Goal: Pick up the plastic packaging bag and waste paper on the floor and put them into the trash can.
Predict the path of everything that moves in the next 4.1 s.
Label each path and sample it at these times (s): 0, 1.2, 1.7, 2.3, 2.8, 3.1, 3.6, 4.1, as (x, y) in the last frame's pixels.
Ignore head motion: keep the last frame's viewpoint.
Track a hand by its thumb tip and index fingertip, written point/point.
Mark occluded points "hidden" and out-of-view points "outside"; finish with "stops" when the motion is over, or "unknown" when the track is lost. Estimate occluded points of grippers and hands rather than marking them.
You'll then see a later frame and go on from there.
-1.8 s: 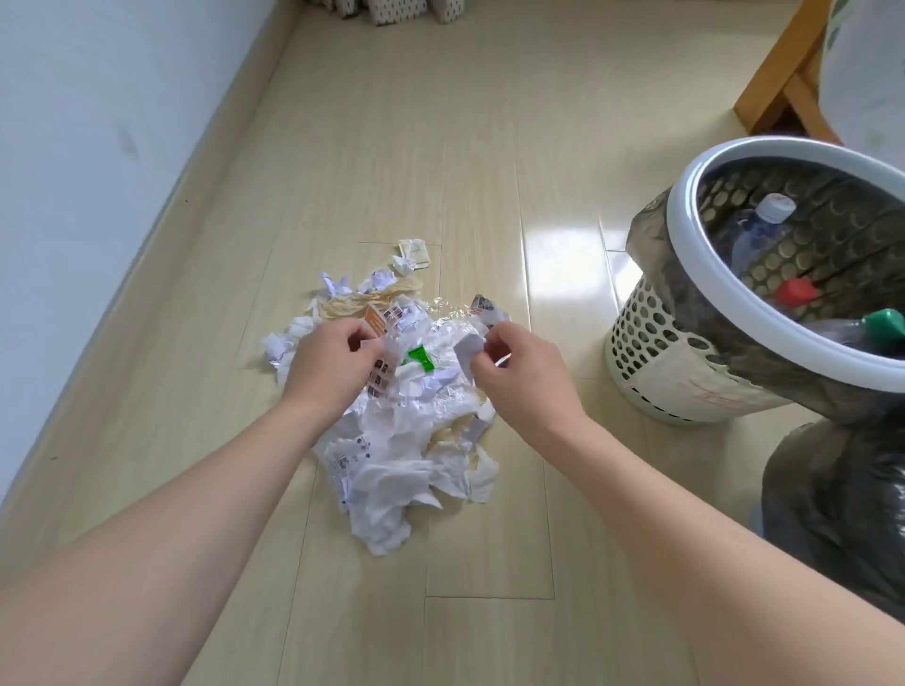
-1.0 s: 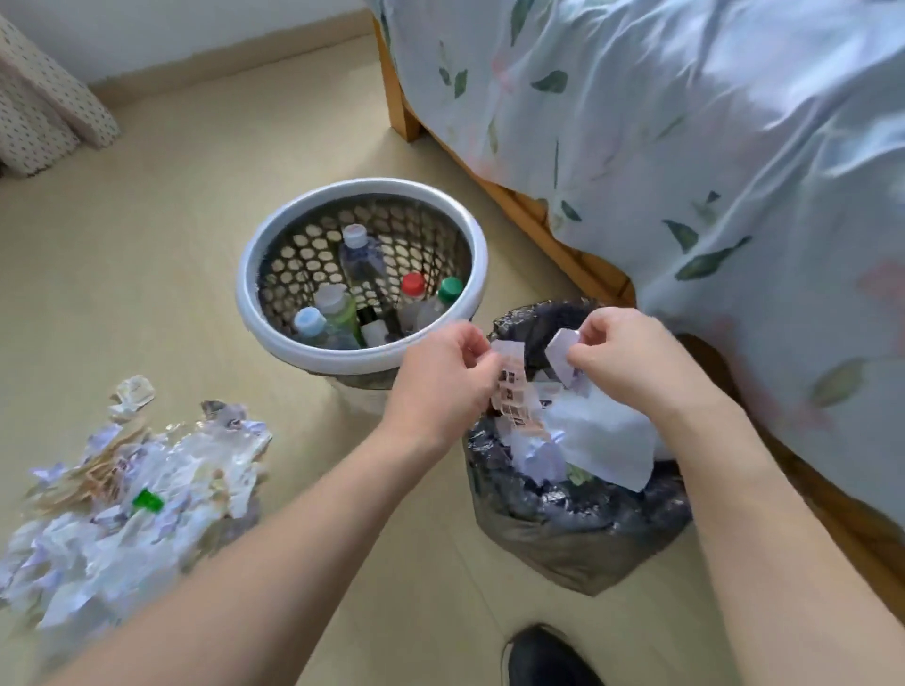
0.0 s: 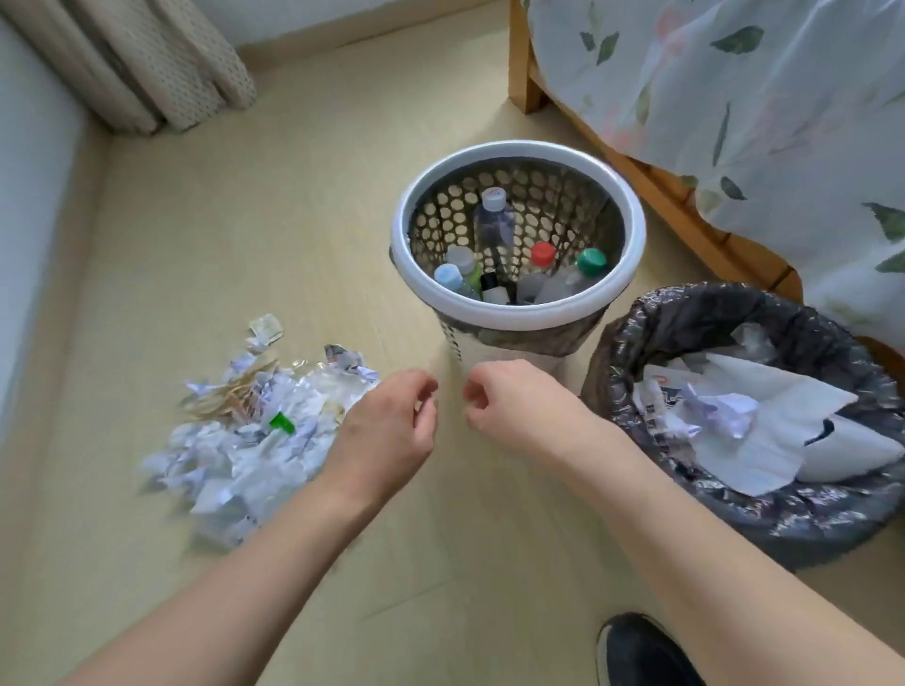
long white tissue: hidden (188, 524) (174, 494) (524, 312) (637, 354) (644, 359) (665, 355) (665, 355)
torn white tissue: hidden (252, 542) (280, 454) (654, 331) (742, 412) (716, 408) (732, 391) (732, 391)
small lavender paper scrap: hidden (230, 580) (230, 580) hidden hidden hidden hidden (266, 564)
left hand: (431, 396)/(436, 391) (155, 525)/(171, 531) (91, 437)/(113, 443) (474, 275)/(477, 280) (707, 421)/(708, 421) (689, 452)/(682, 425) (446, 398)/(466, 394) (247, 588)/(251, 583)
right hand: (473, 401)/(465, 397) (309, 532)/(291, 532) (306, 433)/(290, 436) (677, 310)/(680, 316) (810, 384)/(776, 390) (779, 397)/(747, 393) (536, 383)/(527, 376) (342, 545)/(344, 524)

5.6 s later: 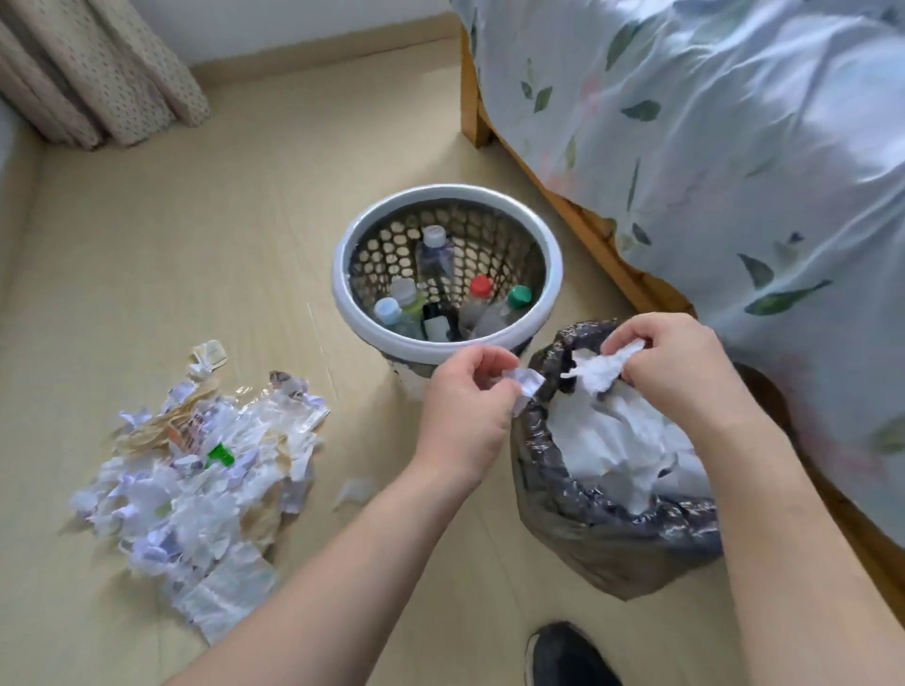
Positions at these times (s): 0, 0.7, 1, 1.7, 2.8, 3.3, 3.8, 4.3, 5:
small lavender paper scrap: (523, 383) (646, 441) (646, 441) hidden hidden hidden hidden hidden hidden
wrinkled white tissue sheet: (226, 591) (226, 591) (235, 592) (255, 594) (662, 429) (624, 442) stops
small white tissue scrap: (353, 492) (353, 492) (353, 492) (315, 543) hidden hidden hidden hidden hidden
printed plastic packaging bag: hidden hidden hidden (213, 573) (213, 573) (213, 573) (213, 573) (213, 573) (233, 588)
tiny crumpled white tissue: hidden hidden hidden hidden hidden hidden (275, 612) (254, 607) (264, 595)
left hand: (520, 377)/(520, 368) (413, 417)/(426, 402) (266, 544)/(276, 537) (205, 609)/(206, 615) (645, 444)/(631, 428) (574, 442)/(581, 450) (312, 491)/(320, 482) (200, 621)/(179, 601) (198, 606)/(193, 580)
right hand: (647, 366)/(600, 355) (502, 374)/(477, 370) (384, 503)/(373, 485) (322, 537)/(328, 551) (697, 406)/(674, 395) (680, 391)/(666, 381) (400, 479)/(391, 457) (279, 620)/(295, 601) (292, 585)/(298, 587)

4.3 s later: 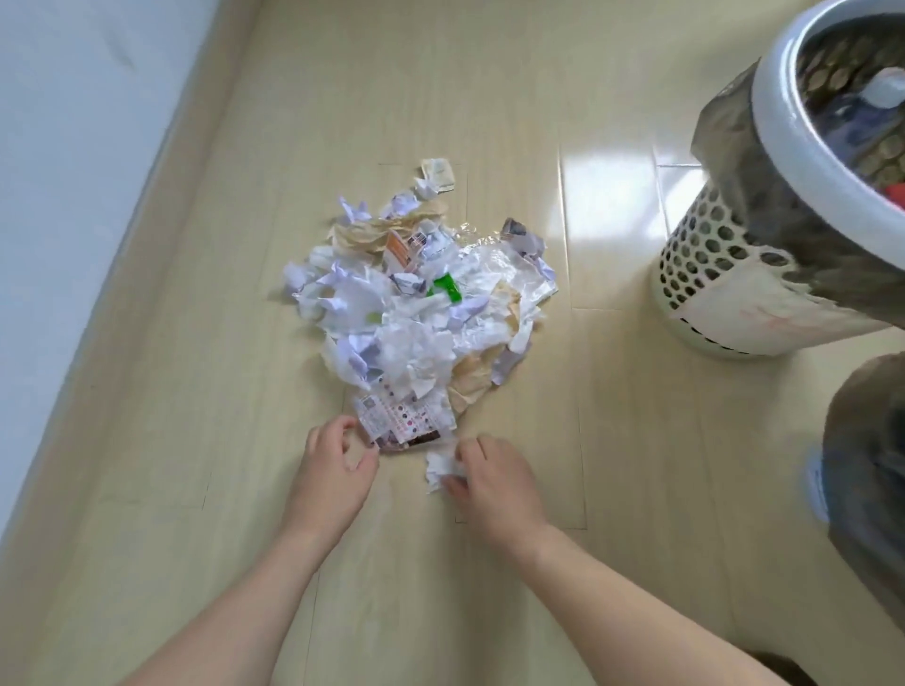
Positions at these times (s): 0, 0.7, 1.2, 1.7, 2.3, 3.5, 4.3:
printed plastic packaging bag: (404, 416) (409, 435) (505, 406) outside hidden hidden hidden
tiny crumpled white tissue: (441, 468) (458, 462) (710, 401) outside hidden hidden hidden
narrow white paper scrap: hidden hidden hidden hidden hidden (323, 347) (355, 288)
thin white tissue piece: (414, 356) (414, 356) (414, 356) (414, 356) hidden (374, 354) (466, 223)
left hand: (374, 452)/(356, 422) (373, 436)/(368, 408) (509, 412)/(512, 431) outside outside (330, 349)/(318, 370) (334, 285)/(347, 286)
right hand: (447, 489)/(467, 478) (470, 461)/(476, 467) (680, 390)/(667, 396) outside outside (380, 357)/(366, 325) (510, 197)/(513, 241)

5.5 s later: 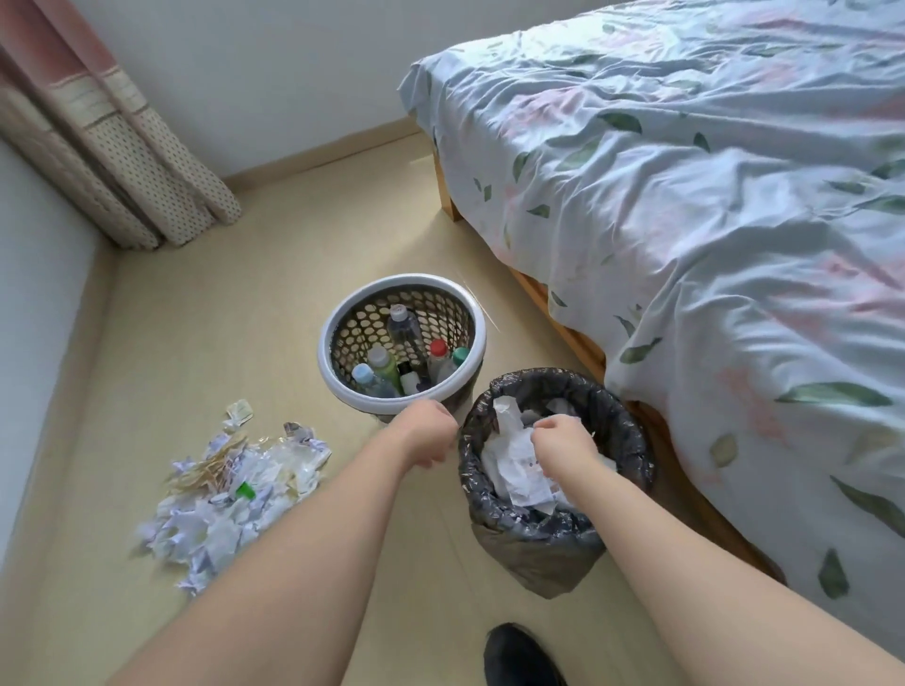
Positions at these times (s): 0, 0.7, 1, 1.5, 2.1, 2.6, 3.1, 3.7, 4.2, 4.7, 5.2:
crumpled lavender paper: (186, 582) (186, 582) (187, 583) (198, 606) (169, 628) (274, 484) (501, 442) (492, 455) stops
rounded white tissue piece: hidden (233, 536) (233, 536) (221, 549) (193, 544) (308, 455) (534, 451) (511, 448) hidden hidden hidden
tiny white scrap: hidden hidden hidden hidden hidden hidden hidden hidden hidden (208, 612) (236, 614)
left hand: (440, 435)/(452, 438) (94, 597)/(104, 598) (163, 586)/(148, 604) (159, 617)/(172, 611) (135, 623)/(131, 635) (247, 478)/(245, 485) (478, 413)/(480, 429) (361, 457)/(370, 457) (200, 604)/(202, 601) (207, 618)/(207, 623) (241, 624)/(242, 602)
right hand: (543, 435)/(532, 420) (189, 543)/(202, 543) (208, 545)/(217, 532) (219, 545)/(218, 545) (193, 532)/(186, 534) (324, 441)/(316, 442) (562, 442)/(552, 426) (387, 457)/(386, 443) (259, 565)/(265, 562) (253, 591)/(246, 591) (269, 584)/(266, 585)

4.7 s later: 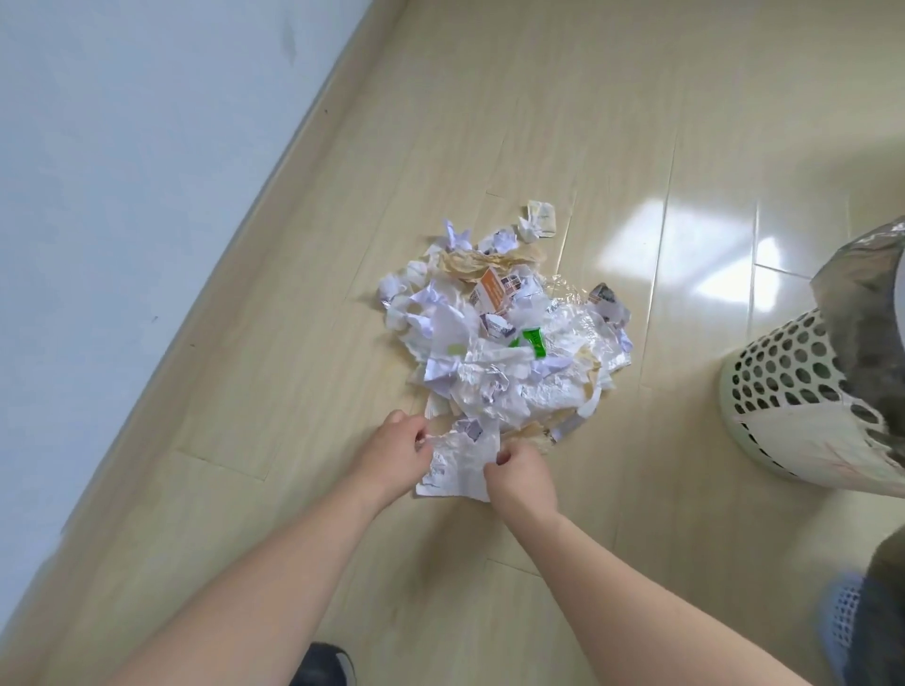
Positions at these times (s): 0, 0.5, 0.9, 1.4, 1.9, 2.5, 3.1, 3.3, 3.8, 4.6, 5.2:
square white paper sheet: (461, 464) (487, 477) (505, 479) (878, 531) outside outside stops
tiny white scrap: (428, 438) (453, 464) (436, 463) outside hidden hidden hidden hidden hidden hidden hidden
small translucent white scrap: hidden hidden hidden hidden hidden (551, 490) (551, 490) (549, 486) (544, 510) (676, 458) outside
small white paper strip: hidden hidden hidden hidden hidden hidden (521, 448) (527, 459) (516, 464) (527, 421) outside
left hand: (425, 444)/(422, 449) (457, 482)/(461, 455) (438, 458)/(430, 459) outside outside (901, 546)/(880, 549) (494, 442)/(505, 427) (507, 469)/(528, 432) (502, 453)/(515, 435) (526, 420)/(541, 419) outside
right hand: (497, 470)/(499, 471) (523, 482)/(522, 484) (546, 486)/(544, 486) outside outside outside (582, 504)/(585, 480) (558, 503)/(563, 479) (558, 517)/(551, 516) (699, 459)/(698, 471) outside

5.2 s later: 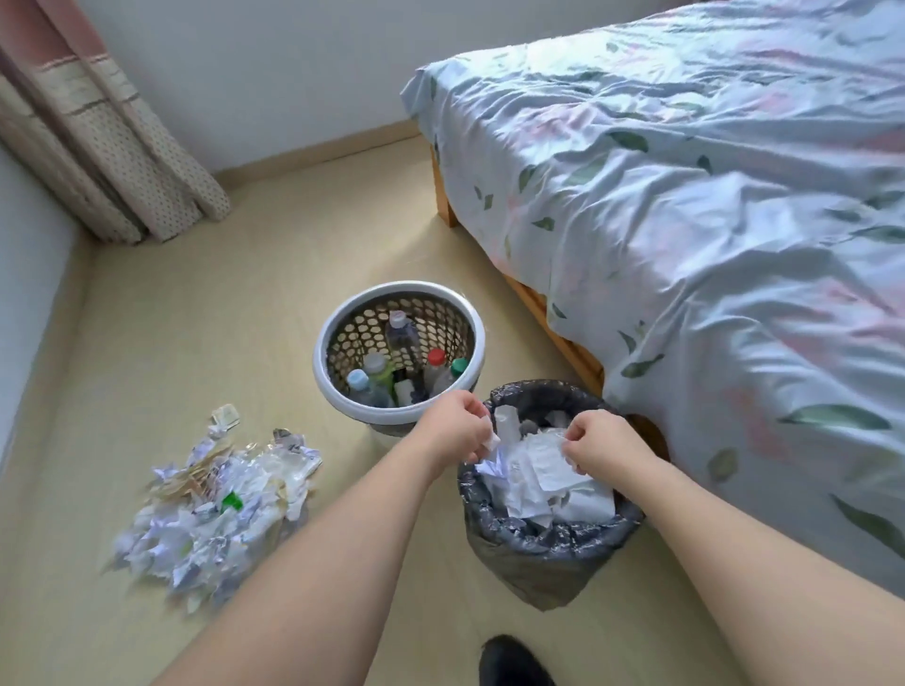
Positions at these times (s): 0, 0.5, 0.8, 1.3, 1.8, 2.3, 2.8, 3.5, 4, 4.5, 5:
crumpled brown tissue: (263, 589) (263, 589) (263, 589) (263, 589) (265, 595) (294, 581) (243, 534) (546, 456) (530, 472) (513, 489) hidden
crumpled pale lavender paper: hidden hidden hidden (214, 580) (217, 588) (234, 592) (165, 550) (497, 444) (494, 458) (490, 470) hidden
left hand: (479, 430)/(488, 424) (433, 441)/(449, 442) (259, 511)/(279, 508) (208, 615)/(216, 615) (226, 589)/(217, 590) (222, 606)/(220, 614) (147, 578)/(128, 579) (478, 447)/(474, 458) (420, 462)/(430, 470) (152, 578)/(157, 589) (158, 590)/(156, 596)
right hand: (571, 442)/(565, 451) (553, 447)/(542, 432) (376, 482)/(369, 474) (265, 553)/(259, 555) (281, 584)/(274, 593) (296, 571)/(302, 572) (252, 503)/(253, 500) (557, 431)/(548, 437) (534, 441)/(528, 420) (261, 546)/(259, 549) (272, 578)/(277, 566)

